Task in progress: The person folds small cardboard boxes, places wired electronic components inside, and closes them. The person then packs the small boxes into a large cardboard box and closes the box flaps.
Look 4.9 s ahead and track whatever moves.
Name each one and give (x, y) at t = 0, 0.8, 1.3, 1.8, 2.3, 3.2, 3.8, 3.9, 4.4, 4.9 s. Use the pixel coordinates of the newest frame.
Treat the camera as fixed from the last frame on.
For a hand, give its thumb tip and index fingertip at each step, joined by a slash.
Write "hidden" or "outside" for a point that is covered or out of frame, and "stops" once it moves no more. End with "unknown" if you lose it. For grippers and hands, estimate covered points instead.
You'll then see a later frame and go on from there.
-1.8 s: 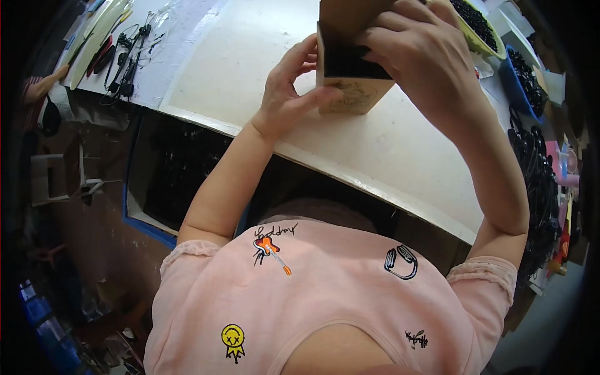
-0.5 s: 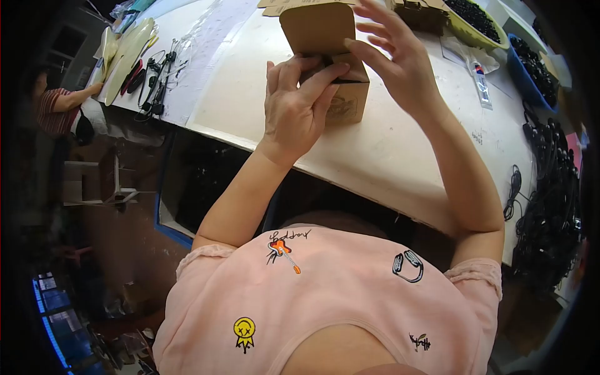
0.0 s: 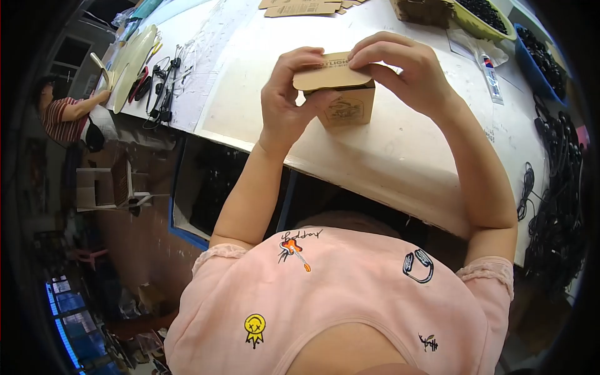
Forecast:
small brown cardboard box: (341, 92) (342, 91) (344, 87) (332, 81) (492, 299) (463, 335) hidden hidden hidden (464, 335)
small brown cardboard box: (300, 7) (300, 7) (300, 7) (300, 7) (300, 7) (300, 7) (300, 7) (300, 7) (300, 7) outside
left hand: (337, 96)/(310, 53) (323, 85)/(320, 58) (333, 97)/(324, 81) (311, 80)/(298, 58) (471, 299)/(502, 282) (468, 309)/(476, 306) (456, 271)/(467, 276) (449, 238)/(464, 242) (316, 19)/(310, 3) outside
right hand: (363, 72)/(351, 62) (356, 69)/(342, 63) (364, 75)/(352, 66) (357, 93)/(361, 43) (488, 320)/(502, 298) (462, 338)/(457, 340) (524, 304)/(528, 298) (524, 271)/(527, 266) (397, 106)/(392, 91) (398, 101)/(392, 91)

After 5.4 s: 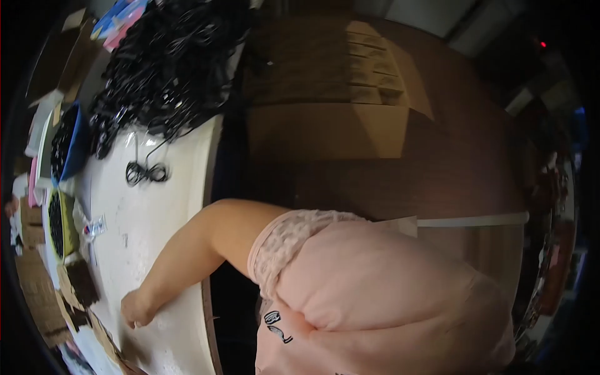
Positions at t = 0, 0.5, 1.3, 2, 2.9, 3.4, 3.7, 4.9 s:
small brown cardboard box: (106, 342) (128, 365) outside outside outside outside outside outside
left hand: (114, 349)/(105, 343) (120, 333)/(111, 322) outside outside outside outside outside outside
right hand: (138, 326)/(135, 327) (143, 353)/(143, 353) outside outside outside outside outside outside

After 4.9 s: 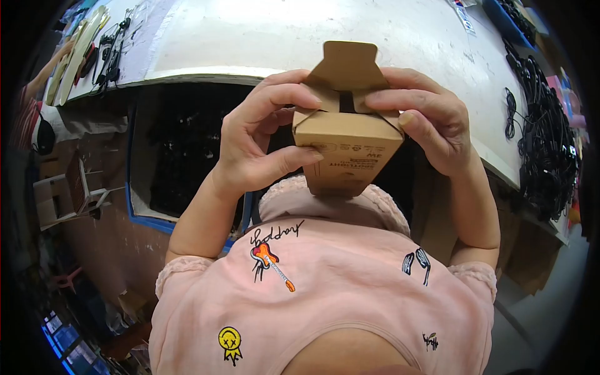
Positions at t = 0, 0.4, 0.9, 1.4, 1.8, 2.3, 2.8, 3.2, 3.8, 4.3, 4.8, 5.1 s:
small brown cardboard box: (347, 141) (373, 166) (374, 168) (376, 171) (381, 172) (390, 166) (386, 167) (382, 168) (376, 160) (391, 113) outside outside
left hand: (318, 158)/(312, 97) (347, 173)/(360, 96) (349, 182)/(372, 102) (345, 184)/(365, 150) (345, 186)/(372, 121) (357, 187)/(381, 117) (355, 187)/(375, 159) (357, 187)/(377, 154) (353, 180)/(370, 139) (335, 25)/(348, 20) (343, 26)/outside outside
right hand: (402, 113)/(379, 95) (417, 143)/(406, 130) (410, 117)/(400, 106) (399, 135)/(393, 116) (410, 156)/(394, 138) (425, 150)/(415, 134) (417, 147)/(415, 137) (412, 159)/(416, 152) (388, 193)/(380, 132) (427, 83)/(445, 21) (467, 57)/(463, 30) (559, 104)/(561, 103)

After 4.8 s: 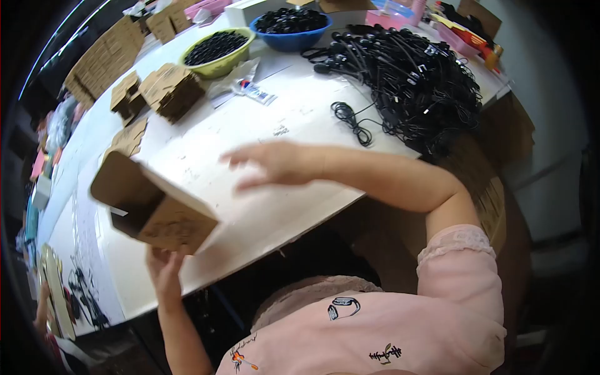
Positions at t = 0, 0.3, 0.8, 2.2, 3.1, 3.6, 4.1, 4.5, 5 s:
small brown cardboard box: (161, 214) (112, 218) stops
black gooseneck lamp with USB cable: hidden hidden (405, 54) (213, 308) (190, 252) (182, 294) (180, 310) (158, 304) (179, 287)
left hand: (179, 248)/(160, 224) (126, 234)/(114, 225) (126, 243)/(112, 237) (263, 281)/(223, 234) (139, 313)/(158, 275) (137, 294)/(145, 286) (141, 308)/(156, 289) (146, 297)/(148, 282) (215, 296)/(163, 273)
right hand: (245, 184)/(232, 154) (379, 41)/(380, 35) (407, 59)/(408, 55) unknown

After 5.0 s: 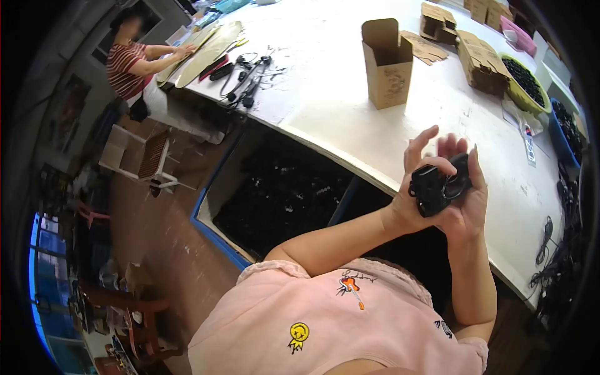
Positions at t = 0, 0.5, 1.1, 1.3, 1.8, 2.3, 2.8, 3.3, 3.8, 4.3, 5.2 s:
small brown cardboard box: (388, 73) (391, 73) (442, 146) (438, 145) (446, 145) (463, 109) (460, 117) (461, 118) (464, 112) (453, 105) (459, 121)
black gooseneck lamp with USB cable: (439, 185) (486, 105) (462, 114) (450, 118) (447, 130) (471, 100) (463, 109) (462, 108) hidden hidden hidden
left hand: (457, 225)/(448, 164) (401, 80)/(372, 49) (443, 155)/(443, 106) (442, 159)/(442, 110) (444, 162)/(443, 108) (462, 119)/(456, 77) (447, 122)/(449, 84) (445, 123)/(446, 82) (448, 125)/(449, 85) (443, 108)/(438, 68) (461, 121)/(465, 105)
right hand: (477, 149)/(459, 142) (518, 72)/(502, 77) (458, 99)/(465, 84) (450, 119)/(448, 102) (462, 133)/(463, 134) (527, 93)/(526, 91) (522, 90)/(525, 84) (525, 71)/(528, 70) (474, 105)/(469, 94) (494, 111)/(494, 99) (480, 107)/(478, 99)

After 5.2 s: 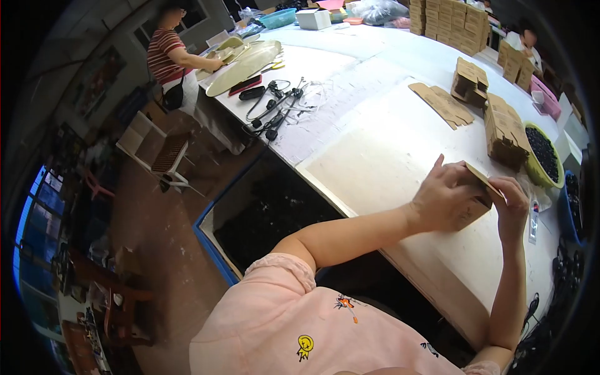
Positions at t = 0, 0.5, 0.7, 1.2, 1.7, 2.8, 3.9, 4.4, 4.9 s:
small brown cardboard box: (469, 202) (477, 209) (479, 209) (479, 205) (467, 208) outside outside stops
left hand: (469, 205)/(477, 191) (471, 209)/(485, 183) (477, 204)/(484, 184) (472, 205)/(479, 182) (451, 187)/(461, 173) outside outside outside outside
right hand: (492, 192)/(492, 184) (499, 208)/(496, 199) (499, 206)/(495, 199) (494, 202)/(493, 192) (475, 207)/(481, 189) outside outside outside outside

